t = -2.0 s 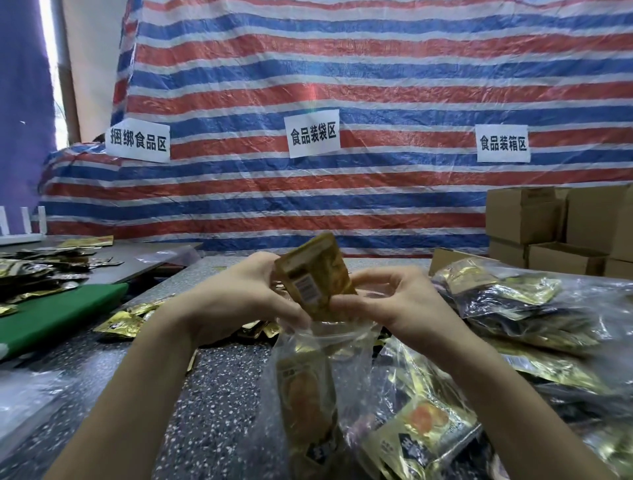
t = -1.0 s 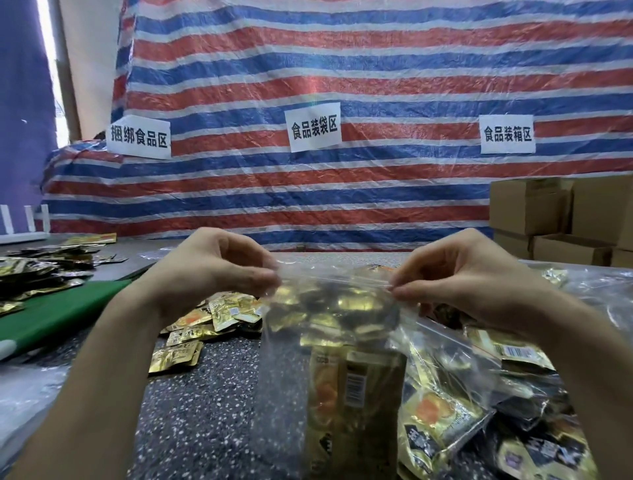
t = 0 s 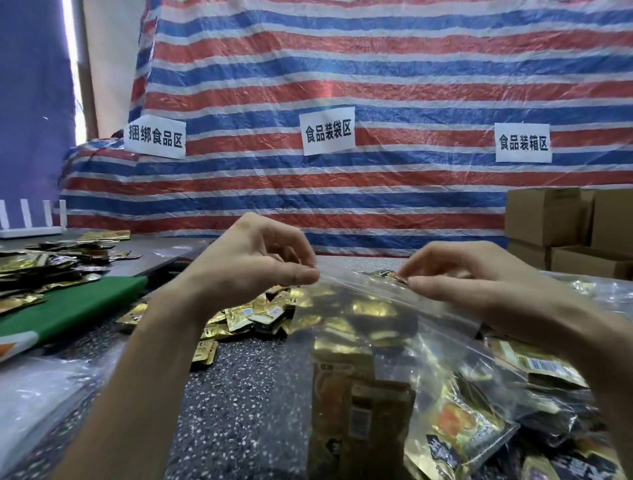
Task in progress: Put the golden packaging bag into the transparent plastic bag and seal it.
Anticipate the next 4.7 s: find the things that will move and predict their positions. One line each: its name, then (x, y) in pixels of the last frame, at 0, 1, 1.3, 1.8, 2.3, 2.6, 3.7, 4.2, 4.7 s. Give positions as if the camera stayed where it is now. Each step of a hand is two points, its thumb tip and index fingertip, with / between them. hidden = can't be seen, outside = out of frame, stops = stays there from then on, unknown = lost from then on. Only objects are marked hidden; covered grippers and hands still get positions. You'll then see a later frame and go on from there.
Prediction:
transparent zip bag: (351, 376) (349, 393) (352, 392) (351, 392) (351, 395) (352, 394) (345, 356) (410, 362) (459, 386)
golden snack packet bundle: (331, 408) (334, 422) (332, 421) (329, 423) (330, 425) (332, 425) (321, 393) (387, 397) (418, 415)
golden snack packet bundle: (376, 433) (377, 450) (378, 451) (377, 452) (377, 458) (377, 456) (366, 412) (403, 404) (447, 405)
left hand: (320, 280)/(313, 278) (344, 286)/(337, 289) (356, 298)/(351, 300) (356, 295)/(351, 305) (353, 297)/(352, 297) (352, 293)/(345, 289) (300, 258)/(300, 264) (394, 290)/(395, 270) (432, 428)/(438, 394)
right hand: (408, 288)/(394, 283) (345, 301)/(352, 299) (353, 296)/(359, 305) (349, 296)/(353, 305) (351, 302)/(362, 310) (356, 298)/(365, 310) (412, 299)/(418, 303) (458, 346)/(448, 352) (515, 351)/(533, 318)

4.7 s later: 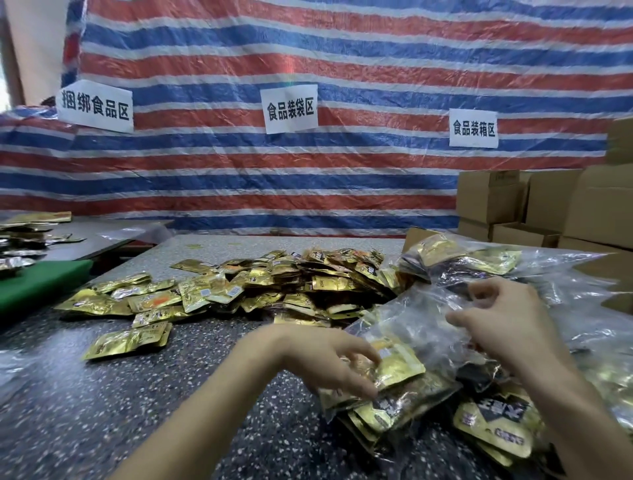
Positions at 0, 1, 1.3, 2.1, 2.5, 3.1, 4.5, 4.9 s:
transparent zip bag: (401, 346) (412, 340) stops
golden snack packet bundle: (392, 365) (342, 383) stops
transparent zip bag: hidden outside outside (270, 390) (265, 381) (268, 367) (283, 374) (257, 400)
golden snack packet bundle: hidden hidden hidden hidden hidden hidden (276, 258) (317, 254)
left hand: (376, 385)/(385, 356) (27, 369)/outside outside (315, 377)/(309, 375) (306, 397)/(300, 383) (222, 348)/(225, 382) (268, 250)/(270, 254) (294, 191)/(290, 191)
right hand: (452, 314)/(468, 284) (315, 353)/(313, 345) (315, 353)/(310, 346) (319, 313)/(319, 357) (304, 366)/(307, 378) (323, 358)/(344, 358) (342, 368)/(336, 373) (325, 359)/(321, 371)

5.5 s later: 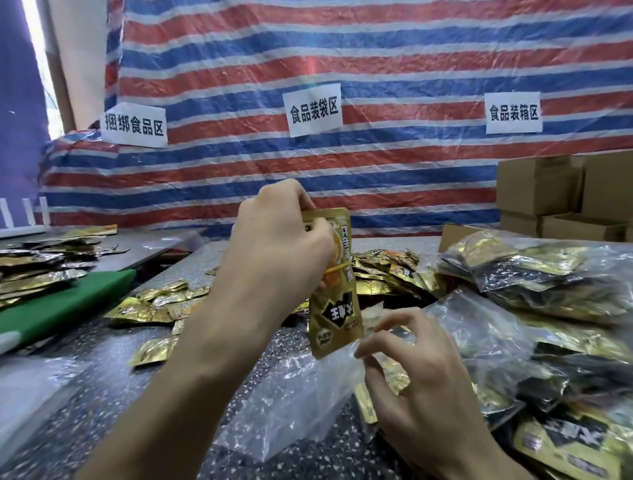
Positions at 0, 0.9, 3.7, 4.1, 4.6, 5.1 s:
transparent zip bag: (295, 396) (341, 368) (327, 338) (338, 343) (326, 337) (318, 335)
golden snack packet bundle: (333, 284) (348, 358) (339, 403) (336, 399) (332, 395) (329, 391)
golden snack packet bundle: hidden hidden (249, 343) (275, 354) (300, 351) (300, 351)
left hand: (319, 217)/(318, 223) (330, 302)/(341, 265) (284, 287)/(276, 299) (329, 305)/(329, 319) unknown
right hand: (363, 366)/(361, 360) (370, 337)/(375, 313) (325, 293)/(324, 263) (338, 307)/(327, 265) (353, 244)/(319, 265) (351, 285)/(313, 240)

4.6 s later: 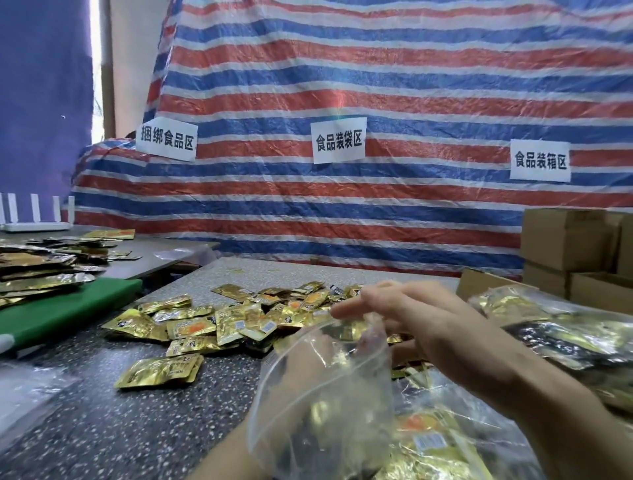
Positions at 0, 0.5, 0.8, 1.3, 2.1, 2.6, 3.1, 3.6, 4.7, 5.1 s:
transparent zip bag: (324, 406) (316, 401) (320, 386) (312, 397) (312, 365) (320, 355) (326, 352) (329, 352) (332, 362) (314, 368)
golden snack packet bundle: outside (321, 477) (316, 459) (306, 458) (310, 432) (296, 403) (300, 388) (312, 389) (295, 411) (265, 416)
golden snack packet bundle: hidden (302, 287) (263, 227) (309, 276) (330, 323) (325, 303) (345, 285) (336, 287) (363, 353) (349, 371)
right hand: (366, 299)/(326, 315) (360, 345)/(323, 287) (349, 336)/(338, 266) (368, 325)/(339, 265) (358, 300)/(357, 241) (379, 293)/(378, 256) (333, 346)/(347, 291) (332, 343)/(346, 304) (392, 296)/(389, 294) (380, 309)/(381, 310)

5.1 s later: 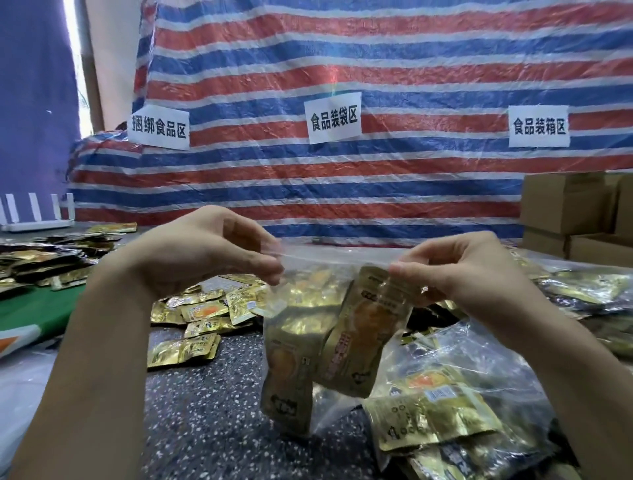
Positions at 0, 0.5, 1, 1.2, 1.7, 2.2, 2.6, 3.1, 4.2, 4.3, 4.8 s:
transparent zip bag: (331, 332) (336, 337) (323, 341) (323, 342) (326, 341) (302, 342) (294, 346) (290, 346) (315, 346) (318, 346) (306, 330)
golden snack packet bundle: (290, 376) (305, 381) (278, 382) (276, 381) (278, 379) (257, 388) (252, 387) (255, 386) (265, 384) (268, 384) (263, 372)
golden snack packet bundle: (364, 332) (370, 329) (334, 377) (332, 376) (330, 378) (301, 383) (287, 381) (291, 379) (314, 383) (319, 383) (327, 383)
left hand: (274, 270)/(279, 266) (277, 265)/(271, 266) (271, 257)/(269, 257) (267, 257)/(265, 258) (282, 263)/(272, 261) (291, 257)/(290, 256) (286, 257)/(286, 260) (284, 262)/(280, 264) (275, 265)/(271, 265) (270, 260)/(266, 262) (305, 223)/(312, 227)
right hand: (390, 275)/(391, 276) (403, 279)/(399, 278) (396, 282)/(391, 277) (401, 286)/(402, 283) (379, 274)/(387, 247) (274, 251)/(287, 254) (281, 253)/(287, 264) (301, 262)/(311, 273) (413, 281)/(419, 294) (422, 284)/(433, 298) (328, 382)/(347, 359)

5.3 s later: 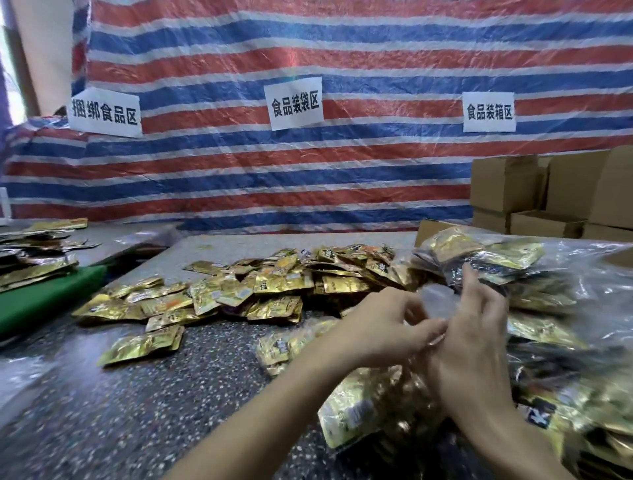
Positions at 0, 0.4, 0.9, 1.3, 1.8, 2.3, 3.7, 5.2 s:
transparent zip bag: (386, 376) (377, 381) (401, 371) stops
golden snack packet bundle: (354, 408) (347, 405) (337, 411) stops
golden snack packet bundle: (294, 357) (307, 357) (321, 358) stops
transparent zip bag: hidden hidden outside outside (31, 381) (273, 281) (199, 367) (219, 366)
left hand: (444, 320)/(429, 333) (353, 303)/(348, 308) (32, 375)/outside outside (120, 289)/(106, 295) (292, 308)/(284, 305) (194, 318)/(185, 343) (206, 332)/(199, 356)
right hand: (409, 332)/(465, 266) (386, 342)/(401, 286) (315, 411)/(295, 387) (314, 417)/(296, 398) (311, 383)/(309, 369) (274, 252)/(286, 284) (267, 275)/(283, 275) (269, 259)/(273, 260)

